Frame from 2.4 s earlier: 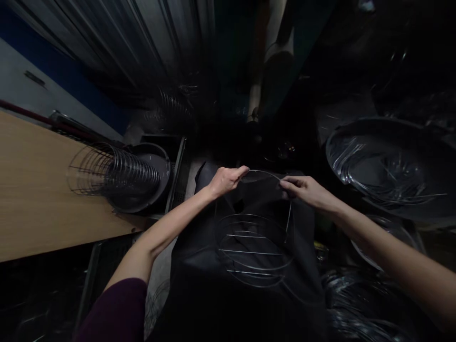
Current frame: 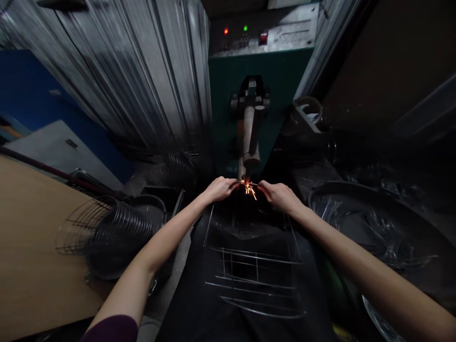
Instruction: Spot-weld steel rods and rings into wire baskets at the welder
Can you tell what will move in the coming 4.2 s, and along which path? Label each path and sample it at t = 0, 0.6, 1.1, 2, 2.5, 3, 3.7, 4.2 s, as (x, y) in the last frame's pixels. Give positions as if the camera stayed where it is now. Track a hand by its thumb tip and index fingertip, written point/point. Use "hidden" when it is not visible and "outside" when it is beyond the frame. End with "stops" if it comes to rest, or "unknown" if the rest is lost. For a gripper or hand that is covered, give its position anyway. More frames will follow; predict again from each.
round wire basket with arched handle: (254, 264) (248, 262) (242, 261) (249, 212) (234, 207) (229, 203) (229, 198) (232, 198)
small metal piece: hidden hidden hidden (390, 322) (412, 315) (258, 200) (248, 190) (248, 189)
left hand: (239, 184)/(238, 188) (235, 184)/(231, 190) (192, 227)/(198, 234) (218, 203)/(222, 207) (216, 200)/(221, 204) (209, 197)/(215, 202) (209, 192)/(217, 197) (212, 187)/(219, 193)
right hand: (261, 188)/(261, 189) (262, 191)/(261, 198) (287, 213)/(288, 224) (385, 317)/(397, 324) (401, 306)/(410, 313) (260, 202)/(260, 205) (247, 192)/(253, 194) (247, 189)/(253, 191)

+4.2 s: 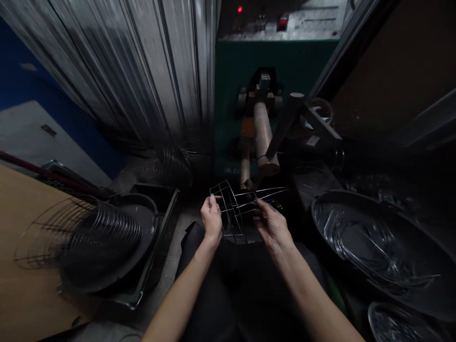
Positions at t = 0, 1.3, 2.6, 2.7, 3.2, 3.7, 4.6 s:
round wire basket with arched handle: (235, 207) (235, 221) (236, 226) (236, 219) (232, 213) (223, 209) (224, 210)
small metal piece: hidden hidden hidden outside (275, 211) (258, 201) (256, 197)
left hand: (212, 194)/(220, 200) (232, 241)/(233, 241) (215, 217)/(220, 224) (212, 213)/(219, 221) (209, 208)/(216, 217) (202, 203)/(210, 214) (201, 196)/(208, 209)
right hand: (254, 199)/(260, 201) (250, 209)/(246, 211) unknown

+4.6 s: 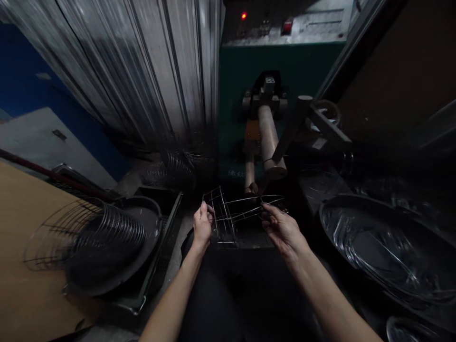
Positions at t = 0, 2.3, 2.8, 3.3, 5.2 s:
round wire basket: (52, 236) (52, 236) (44, 260) (183, 230) (262, 274)

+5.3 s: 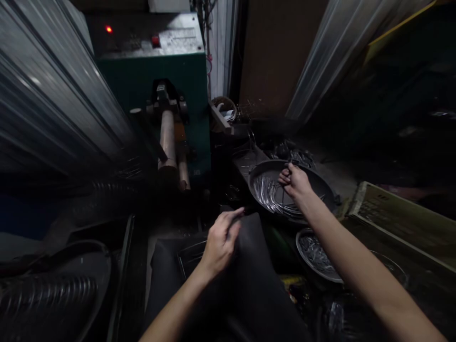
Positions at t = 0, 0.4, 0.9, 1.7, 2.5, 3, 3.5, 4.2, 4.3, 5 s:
round wire basket: (197, 258) (197, 258) (211, 256) (185, 218) (181, 206) (180, 210) (187, 210) (187, 210) (187, 210) (188, 214)
curved steel rod: (287, 181) (242, 189) (210, 212) (197, 195) (201, 196) (192, 199) (198, 194) (198, 194) (198, 194) hidden
curved steel rod: hidden hidden hidden hidden hidden hidden (289, 205) (247, 180) (226, 176) (190, 188)
left hand: (241, 224)/(245, 212) (234, 227)/(246, 229) (205, 267)/(196, 239) (184, 221)/(166, 199) (181, 210)/(162, 184) (179, 206)/(165, 182) (169, 252)/(156, 238) (238, 219)/(248, 223) (224, 219)/(233, 224) (172, 211)/(154, 193)

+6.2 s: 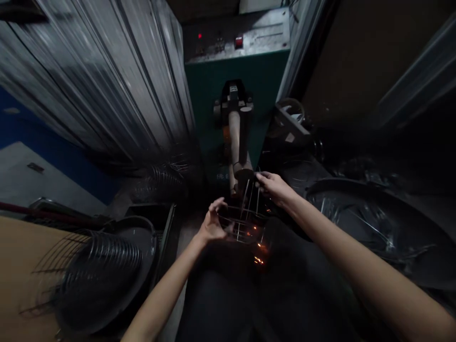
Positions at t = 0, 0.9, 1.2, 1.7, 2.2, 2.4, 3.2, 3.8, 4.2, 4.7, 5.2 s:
round wire basket: (242, 224) (261, 284) (260, 281) (260, 279) (255, 269) (248, 246) (244, 210) (245, 214) (242, 214) stops
left hand: (236, 227)/(227, 202) (259, 246)/(258, 230) (275, 250)/(282, 248) (257, 277)/(261, 254) (240, 277)/(240, 241) (236, 254)/(229, 224) (236, 215)/(224, 191) (235, 210)/(224, 184) (231, 211)/(217, 187) (226, 206)/(207, 183) (229, 214)/(215, 189)
right hand: (252, 173)/(256, 178) (254, 213)/(245, 207) (266, 212)/(258, 201) (256, 270)/(256, 271) (242, 240)/(249, 236) (242, 213)/(248, 212) (242, 180)/(246, 181) (243, 177)/(249, 180) (244, 179)/(250, 181) (239, 178)/(246, 178) (245, 167)/(251, 171)

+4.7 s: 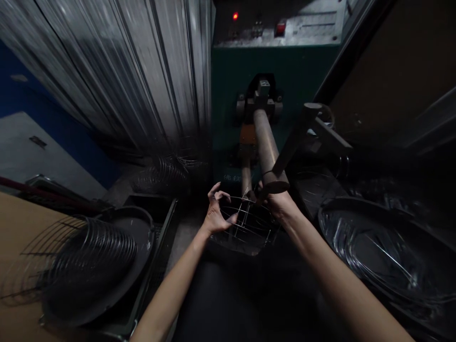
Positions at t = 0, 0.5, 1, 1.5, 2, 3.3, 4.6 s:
round wire basket: (247, 223) (252, 225) (285, 251) outside outside outside (268, 339)
left hand: (238, 214)/(221, 185) (241, 223)/(230, 194) (271, 241)/(275, 240) (273, 258)/(269, 268) (249, 268)/(255, 259) (249, 210)/(252, 207) (245, 209)/(243, 210)
right hand: (258, 185)/(266, 186) (266, 174)/(272, 179) (257, 263)/(251, 263) (369, 296)/(338, 278) (302, 296)/(292, 293) (279, 216)/(264, 205) (276, 212)/(277, 217)

